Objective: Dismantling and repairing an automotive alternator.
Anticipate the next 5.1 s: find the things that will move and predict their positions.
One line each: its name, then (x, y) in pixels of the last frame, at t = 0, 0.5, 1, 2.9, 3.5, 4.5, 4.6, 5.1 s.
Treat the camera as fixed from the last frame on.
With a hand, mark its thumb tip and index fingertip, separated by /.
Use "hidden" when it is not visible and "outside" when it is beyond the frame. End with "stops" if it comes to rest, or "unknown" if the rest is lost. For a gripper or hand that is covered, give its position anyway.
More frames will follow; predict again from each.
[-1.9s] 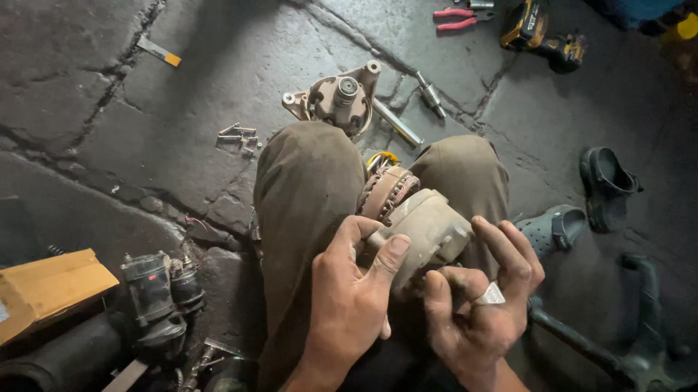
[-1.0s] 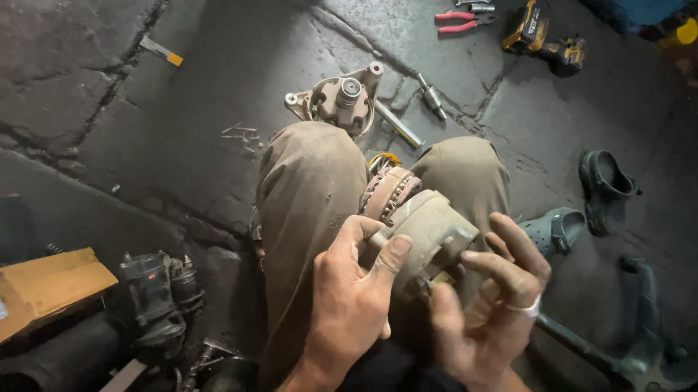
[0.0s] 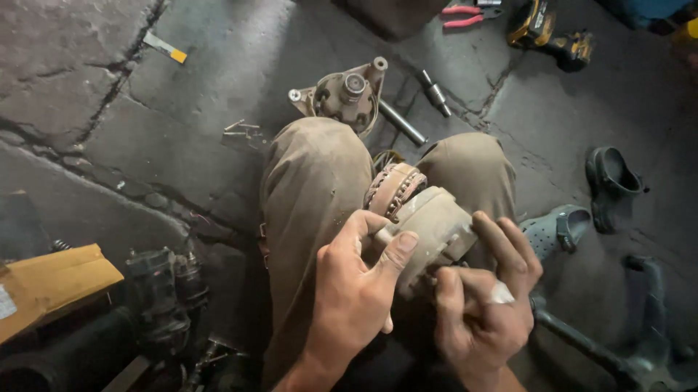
grey alternator rear housing with stator: (423, 224) (423, 223) (414, 229) (424, 261) (408, 264) (400, 257) (396, 251) (350, 242)
right hand: (443, 268)/(449, 270) (426, 267)/(443, 266) (418, 281)/(432, 272) (451, 286)/(458, 279) (421, 312)/(431, 299) (420, 292)/(431, 281) (414, 291)/(425, 279) (370, 263)/(372, 255)

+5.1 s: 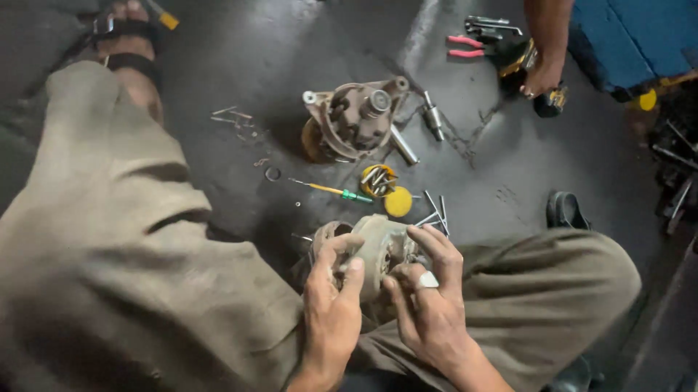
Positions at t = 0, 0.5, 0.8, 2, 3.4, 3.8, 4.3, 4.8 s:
grey alternator rear housing with stator: (371, 253) (301, 238) (301, 237) (290, 235) (294, 237) (293, 239) (298, 238) (299, 242)
left hand: (358, 265)/(358, 243) (275, 251)/(287, 239) (268, 249)/(278, 238) (254, 252)/(255, 240) (261, 255)/(267, 241) (263, 254)/(270, 241) (264, 254)/(272, 242) (266, 253)/(276, 241)
right hand: (389, 278)/(394, 270) (314, 260)/(323, 249) (310, 254)/(319, 234) (289, 268)/(310, 244) (299, 277)/(309, 245) (310, 271)/(312, 250) (305, 275)/(311, 244) (311, 259)/(315, 244)

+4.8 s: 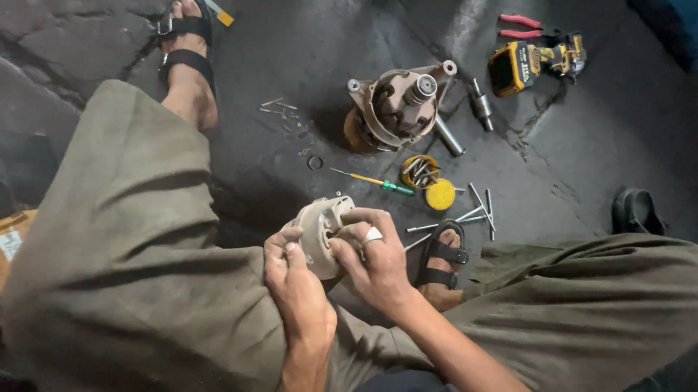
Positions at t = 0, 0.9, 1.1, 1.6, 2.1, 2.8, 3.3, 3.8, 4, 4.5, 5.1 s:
grey alternator rear housing with stator: (323, 233) (350, 238) (364, 232) (350, 231) (344, 230) (343, 228) (350, 239) (345, 240) stops
steel T-handle socket wrench: (458, 219) (458, 219) (461, 210) (434, 223) (435, 205) (461, 213) (539, 313) (401, 309) (371, 297) (362, 288) (317, 301)
steel T-handle socket wrench: (447, 223) (447, 223) (447, 223) (439, 222) (438, 203) (446, 197) stops
left hand: (290, 244)/(300, 232) (314, 243)/(322, 233) (325, 235)/(334, 228) (311, 231)/(321, 225) (307, 228)/(315, 223) (305, 227)/(313, 223) (309, 236)/(320, 229) (308, 242)/(318, 231) stops
right hand: (335, 250)/(339, 236) (434, 226)/(432, 227) (432, 225)/(439, 230) (449, 213)/(446, 218) (456, 211)/(455, 213) (487, 206)/(490, 205) outside/(678, 277) (579, 238)/(567, 243) (560, 228)/(550, 232) (546, 233)/(549, 235) (535, 259)/(529, 236)

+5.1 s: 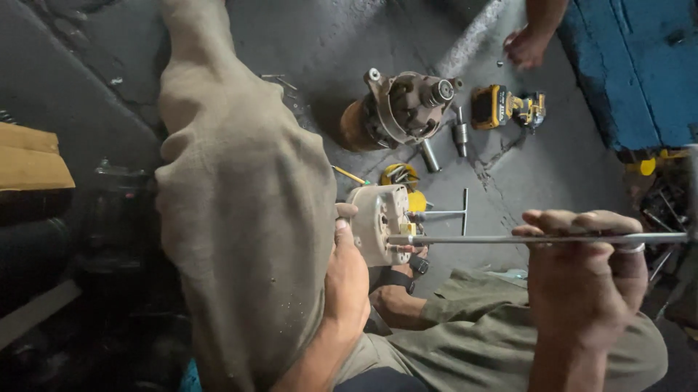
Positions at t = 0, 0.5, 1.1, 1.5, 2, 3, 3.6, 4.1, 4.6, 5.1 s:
grey alternator rear housing with stator: (378, 224) (377, 224) (377, 227) (380, 225) (381, 228) (379, 224) (378, 223) (370, 223) (342, 224) (337, 219)
steel T-handle socket wrench: (540, 238) (539, 242) (539, 246) (539, 250) (537, 255) (462, 211) stops
left hand: (341, 222)/(351, 211) (344, 220)/(354, 213) (343, 223)/(353, 216) (344, 222)/(354, 214) (345, 221)/(356, 217) (345, 221)/(357, 218) (347, 222)/(358, 218) (338, 225)/(350, 217) (314, 226)/(325, 217) (311, 223)/(322, 214)
right hand: (595, 256)/(586, 239) (589, 249)/(589, 244) (588, 252)/(590, 230) (571, 257)/(575, 244) (561, 255)/(571, 248) (472, 225)/(470, 227) (398, 254)/(403, 237) (390, 254)/(391, 234) (363, 249)/(363, 235) (355, 244)/(353, 227)

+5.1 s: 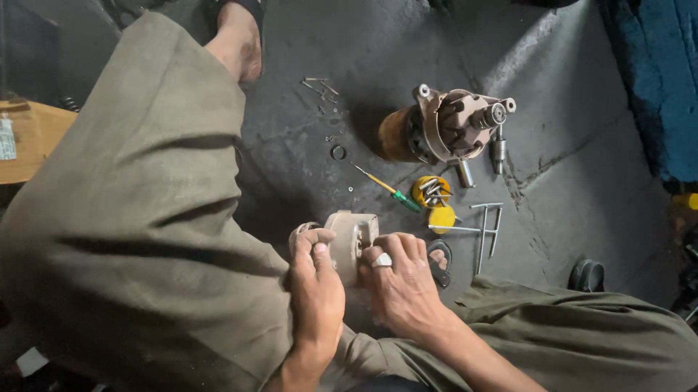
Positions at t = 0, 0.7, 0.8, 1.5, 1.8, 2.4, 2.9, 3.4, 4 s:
grey alternator rear housing with stator: (348, 246) (351, 245) (350, 249) (346, 228) (347, 234) (351, 245) (362, 255) stops
left hand: (321, 246)/(333, 238) (321, 244)/(331, 236) (322, 246)/(330, 237) (335, 232)/(345, 229) (335, 238)/(344, 234) (330, 244)/(336, 237) (331, 249)/(342, 241) stops
right hand: (363, 274)/(363, 257) (392, 208)/(388, 214) (384, 196)/(381, 201) (334, 134)/(327, 123) (335, 141)/(330, 123) (402, 208)/(398, 196) (405, 277)/(397, 270) (394, 278)/(389, 274) (383, 289)/(380, 272)

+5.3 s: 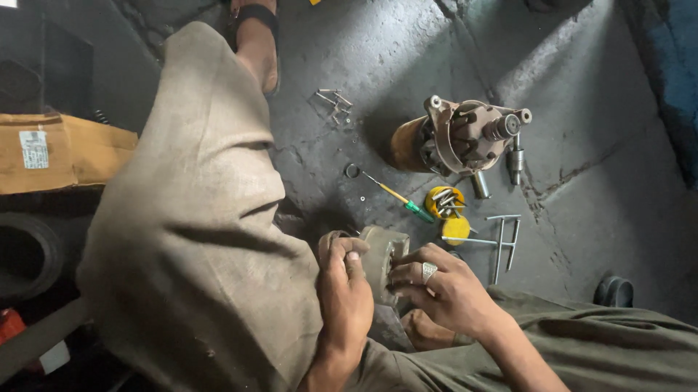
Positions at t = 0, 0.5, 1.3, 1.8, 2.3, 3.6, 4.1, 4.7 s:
grey alternator rear housing with stator: (378, 260) (372, 256) (369, 255) (370, 254) (365, 255) (342, 250) (342, 240) (347, 235)
left hand: (353, 255)/(362, 250) (352, 254)/(358, 247) (348, 251)/(354, 246) (346, 250)/(352, 245) (343, 251)/(348, 247) (316, 247)/(323, 241) (325, 240)/(330, 237) (328, 240)/(335, 236)
right hand: (402, 294)/(394, 278) (392, 298)/(389, 286) (385, 299)/(384, 271) (387, 292)/(387, 281) (389, 287)/(385, 270) (372, 210)/(372, 210) (367, 160)/(370, 158) (371, 157)/(371, 154)

